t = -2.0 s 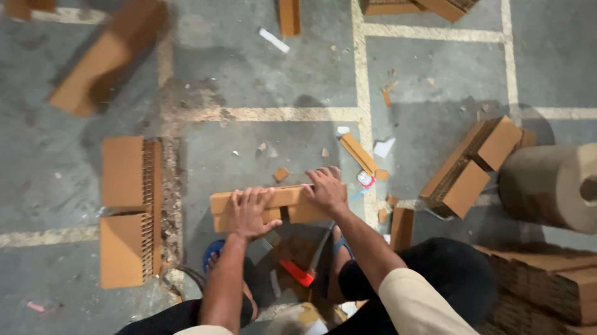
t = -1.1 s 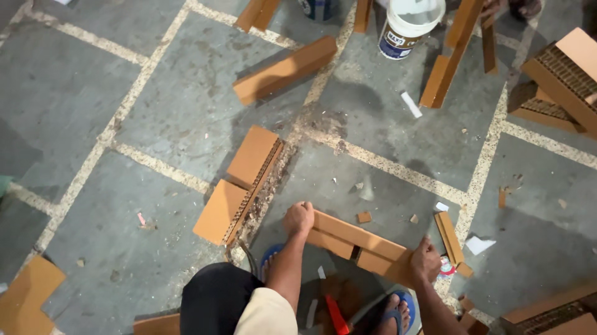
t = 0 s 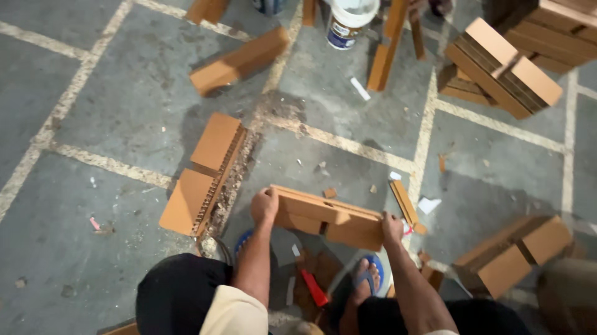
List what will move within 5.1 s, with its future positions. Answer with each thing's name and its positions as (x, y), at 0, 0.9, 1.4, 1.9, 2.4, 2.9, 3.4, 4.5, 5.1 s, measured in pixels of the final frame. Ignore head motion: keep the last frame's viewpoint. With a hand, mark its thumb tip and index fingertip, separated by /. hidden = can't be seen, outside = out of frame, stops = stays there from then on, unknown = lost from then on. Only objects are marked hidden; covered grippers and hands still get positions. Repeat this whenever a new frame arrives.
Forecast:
left hand: (274, 183)/(272, 189) (329, 214)/(324, 206) (322, 209)/(314, 201) (286, 193)/(277, 190) (299, 191)/(290, 181) (318, 205)/(312, 198) (281, 189)/(269, 183) (327, 206)/(322, 197) (281, 187)/(270, 178)
right hand: (385, 203)/(384, 209) (332, 211)/(339, 202) (324, 210)/(330, 198) (359, 211)/(369, 205) (349, 204)/(359, 194) (320, 207)/(328, 196) (354, 209)/(365, 201) (332, 207)/(340, 196) (378, 210)/(386, 209)

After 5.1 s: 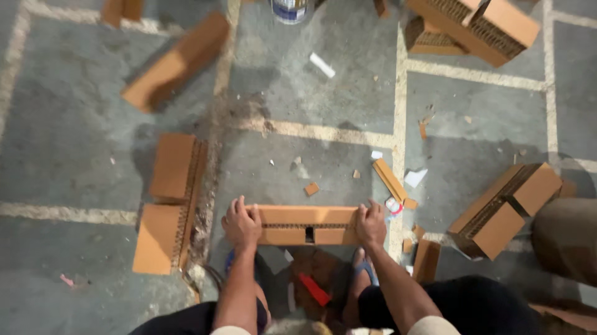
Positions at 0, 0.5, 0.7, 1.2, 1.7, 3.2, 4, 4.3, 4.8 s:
long honeycomb cardboard block with a center notch: (308, 225) (312, 220) (311, 215) (310, 206) (308, 209) (311, 214) (307, 212) (307, 215) (305, 209)
left hand: (254, 202)/(241, 194) (228, 195)/(238, 198) (233, 202)/(242, 204) (252, 200)/(243, 200) (301, 182)/(299, 178) (311, 193)/(303, 198) (261, 193)/(243, 183) (245, 190)/(223, 188) (291, 208)/(275, 187)
right hand: (363, 203)/(370, 198) (393, 197)/(372, 201) (386, 198)/(367, 207) (376, 200)/(377, 205) (305, 183)/(312, 167) (320, 193)/(327, 180) (336, 192)/(342, 184) (349, 188)/(353, 183) (331, 199)/(341, 182)

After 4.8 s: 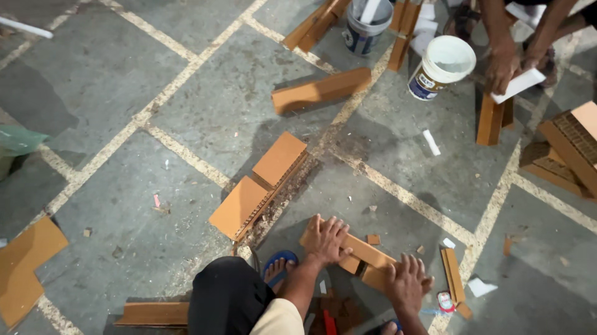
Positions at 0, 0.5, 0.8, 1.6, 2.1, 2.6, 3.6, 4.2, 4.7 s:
long honeycomb cardboard block with a center notch: (362, 258) (361, 258) (362, 257) (363, 258) (374, 254) (377, 248) (357, 257) stops
notched brown cardboard angle strip: (491, 110) (491, 110) (491, 110) (491, 110) (491, 110) (499, 139) (472, 306) outside outside
left hand: (350, 249)/(345, 224) (354, 246)/(342, 232) (359, 239)/(347, 234) (358, 238)/(346, 233) (360, 236)/(350, 230) (363, 232)/(351, 226) (404, 252)/(414, 228) (407, 269)/(407, 251) (403, 263)/(405, 244)
right hand: (392, 262)/(408, 251) (385, 266)/(401, 253) (385, 265)/(401, 254) (384, 267)/(397, 256) (433, 223)/(462, 216) (447, 201)/(474, 201) (400, 289)/(410, 254) (388, 275)/(391, 259) (387, 281)/(411, 252)

